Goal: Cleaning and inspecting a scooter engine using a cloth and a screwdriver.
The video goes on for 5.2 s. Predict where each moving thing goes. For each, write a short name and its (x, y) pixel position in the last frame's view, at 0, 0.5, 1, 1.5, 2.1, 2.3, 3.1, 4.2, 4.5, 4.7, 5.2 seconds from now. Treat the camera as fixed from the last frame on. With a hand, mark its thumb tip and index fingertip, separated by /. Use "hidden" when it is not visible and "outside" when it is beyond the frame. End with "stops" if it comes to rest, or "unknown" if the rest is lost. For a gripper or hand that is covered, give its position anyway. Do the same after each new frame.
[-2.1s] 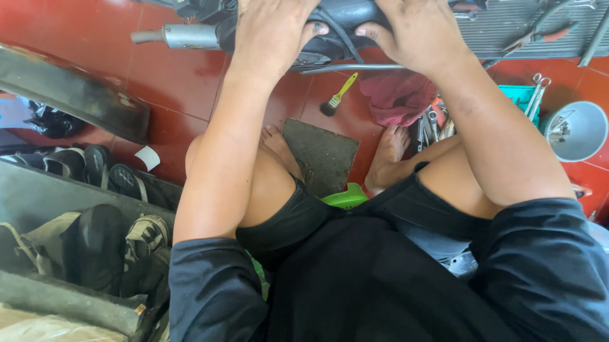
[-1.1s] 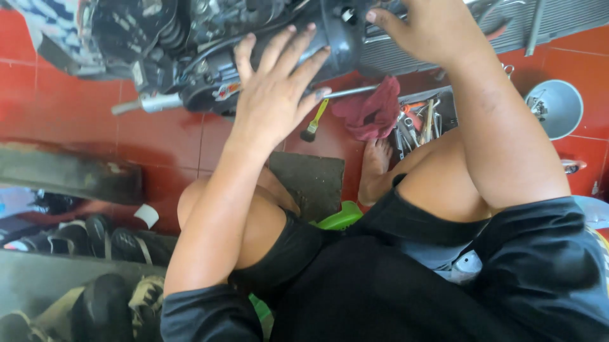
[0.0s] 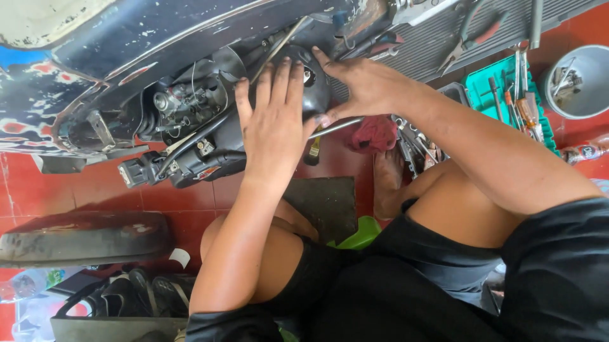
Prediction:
left hand: (321, 119)/(293, 63) (318, 116)/(291, 64) (322, 119)/(298, 66) (322, 118)/(303, 66) (324, 117)/(295, 62) (318, 119)/(292, 66) (314, 121)/(289, 72) (243, 154)/(222, 124) (248, 149)/(231, 122) (248, 149)/(228, 123) (249, 149)/(227, 125)
right hand: (327, 124)/(318, 51) (347, 126)/(338, 81) (338, 118)/(349, 92) (340, 116)/(348, 86) (332, 119)/(320, 56) (330, 99)/(314, 51) (324, 82)/(311, 79) (324, 130)/(299, 72) (304, 136)/(282, 89) (300, 130)/(284, 85) (307, 128)/(288, 86)

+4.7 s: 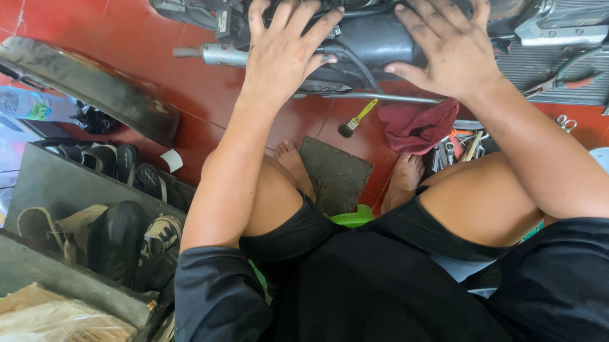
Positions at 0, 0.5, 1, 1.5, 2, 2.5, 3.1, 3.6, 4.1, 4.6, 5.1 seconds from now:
red cloth rag: (418, 125) (418, 125) (418, 125) (418, 125) (418, 125) (418, 125) (418, 125) (418, 125) (425, 125) (422, 104) (426, 67)
left hand: (326, 56)/(337, 6) (329, 55)/(335, 7) (333, 65)/(339, 9) (340, 97)/(340, 13) (398, 86)/(424, 41) (404, 78)/(415, 46) (387, 160)/(411, 138) (386, 73)/(407, 40) (385, 71)/(407, 43) (388, 67)/(406, 41) (387, 62)/(402, 45)
right hand: (384, 63)/(400, 5) (390, 67)/(402, 9) (389, 73)/(404, 15) (461, 28)/outside (431, 86)/(451, 18) (426, 88)/(452, 19) (453, 83)/(456, 43) (431, 132)/(445, 119) (442, 120)/(443, 111) (429, 47)/(444, 15) (429, 69)/(431, 39)

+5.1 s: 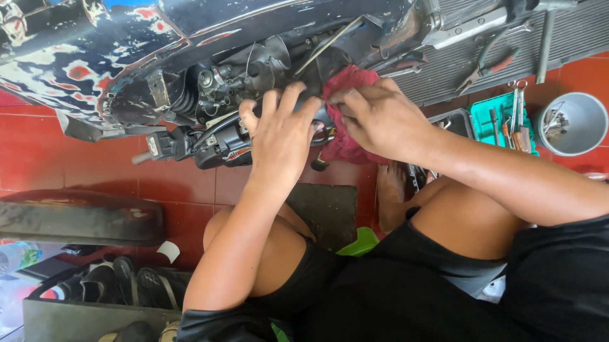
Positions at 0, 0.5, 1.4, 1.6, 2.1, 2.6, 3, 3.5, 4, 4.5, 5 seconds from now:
red cloth rag: (341, 123) (341, 132) (359, 132) (361, 134) (368, 122) (384, 101) (384, 134) (397, 117) stops
left hand: (310, 122)/(315, 106) (310, 125)/(314, 106) (312, 122)/(319, 98) (312, 121)/(318, 98) (312, 121)/(318, 98) (290, 130)/(286, 106) (264, 157)/(260, 127) (259, 148)/(254, 123) (248, 153)/(246, 127) (254, 154)/(240, 126) (259, 149)/(249, 122)
right hand: (348, 118)/(338, 96) (332, 91)/(319, 70) (349, 100)/(336, 59) (350, 100)/(331, 84) (375, 76)/(363, 52) (400, 95)/(389, 79) (402, 129)/(400, 105) (279, 201)/(269, 156) (271, 202)/(270, 153) (283, 194)/(275, 169) (264, 196)/(271, 152)

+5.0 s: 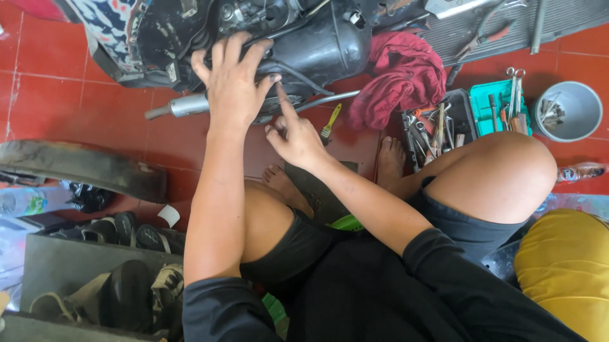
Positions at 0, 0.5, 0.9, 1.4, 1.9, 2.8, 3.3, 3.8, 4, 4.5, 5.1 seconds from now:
red cloth rag: (400, 79) (400, 79) (400, 79) (400, 79) (400, 79) (400, 79) (400, 79) (400, 79) (400, 79) (400, 79) (393, 92)
left hand: (273, 78)/(268, 43) (273, 76)/(268, 42) (274, 76)/(270, 44) (276, 78)/(270, 44) (276, 78)/(271, 44) (274, 73)/(270, 43) (276, 76)/(267, 43) (272, 84)/(270, 48) (273, 80)/(271, 44) (276, 78)/(272, 43) (292, 83)/(279, 45)
right hand: (272, 132)/(283, 86) (270, 129)/(282, 84) (269, 131)/(283, 85) (275, 126)/(284, 87) (275, 129)/(282, 86) (274, 132)/(285, 86) (305, 116)/(311, 93) (272, 130)/(282, 88) (268, 133)/(285, 87) (280, 128)/(285, 86) (390, 59)/(395, 46)

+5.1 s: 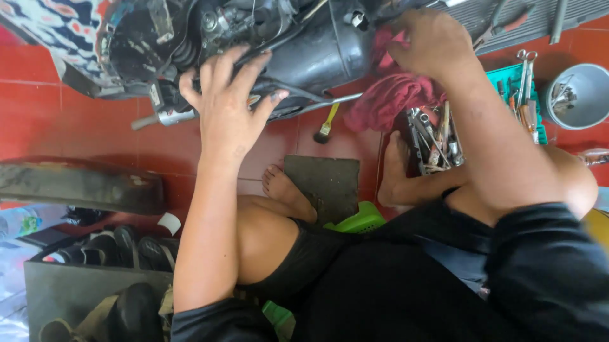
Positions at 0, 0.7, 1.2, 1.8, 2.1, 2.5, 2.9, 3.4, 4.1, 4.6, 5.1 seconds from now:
red cloth rag: (398, 88) (399, 80) (377, 26) (352, 67) (388, 38) (405, 109) (480, 33) stops
black spark plug cable with cap: (304, 93) (304, 93) hidden hidden hidden hidden (300, 102) (313, 103) (401, 77) (406, 87) (395, 99)
left hand: (286, 98)/(268, 57) (282, 99)/(268, 38) (335, 96)/(328, 53) (325, 89)/(322, 38) (321, 84)/(319, 35) (324, 100)/(324, 55) (344, 118)/(350, 98) (374, 102)/(398, 80) (358, 111)/(346, 56) (355, 108)/(345, 63) (352, 106)/(347, 69)
right hand: (395, 54)/(400, 39) (413, 72)/(415, 23) (389, 12)/outside (366, 94)/(375, 93) (401, 18)/(405, 16) (435, 99)/(430, 89) (420, 67)/(420, 53) (389, 81)/(389, 73) outside (407, 5)/outside (412, 12)/outside

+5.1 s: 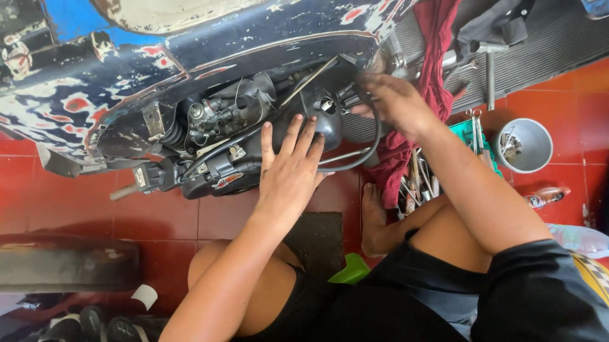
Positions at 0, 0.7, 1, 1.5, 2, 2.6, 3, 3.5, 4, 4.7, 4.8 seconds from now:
black spark plug cable with cap: (365, 158) (366, 163) (362, 155) (357, 156) (353, 151) (345, 155) (343, 158) (357, 159) (355, 164) (303, 176) (303, 176)
left hand: (326, 172)/(318, 140) (319, 179)/(317, 138) (321, 179)/(316, 141) (330, 181)/(316, 140) (329, 182)/(316, 142) (330, 185)/(316, 144) (331, 185)/(316, 143) (333, 181)/(319, 142) (331, 176)/(318, 141) (366, 186)/(373, 141) (364, 182)/(366, 133)
right hand: (370, 90)/(362, 76) (348, 102)/(345, 81) (349, 95)/(348, 72) (351, 100)/(344, 83) (345, 101)/(340, 86) (341, 109)/(337, 96) (335, 109)/(331, 95) (343, 102)/(342, 104) (341, 102)/(347, 107) (343, 96)/(337, 87) (342, 100)/(339, 83)

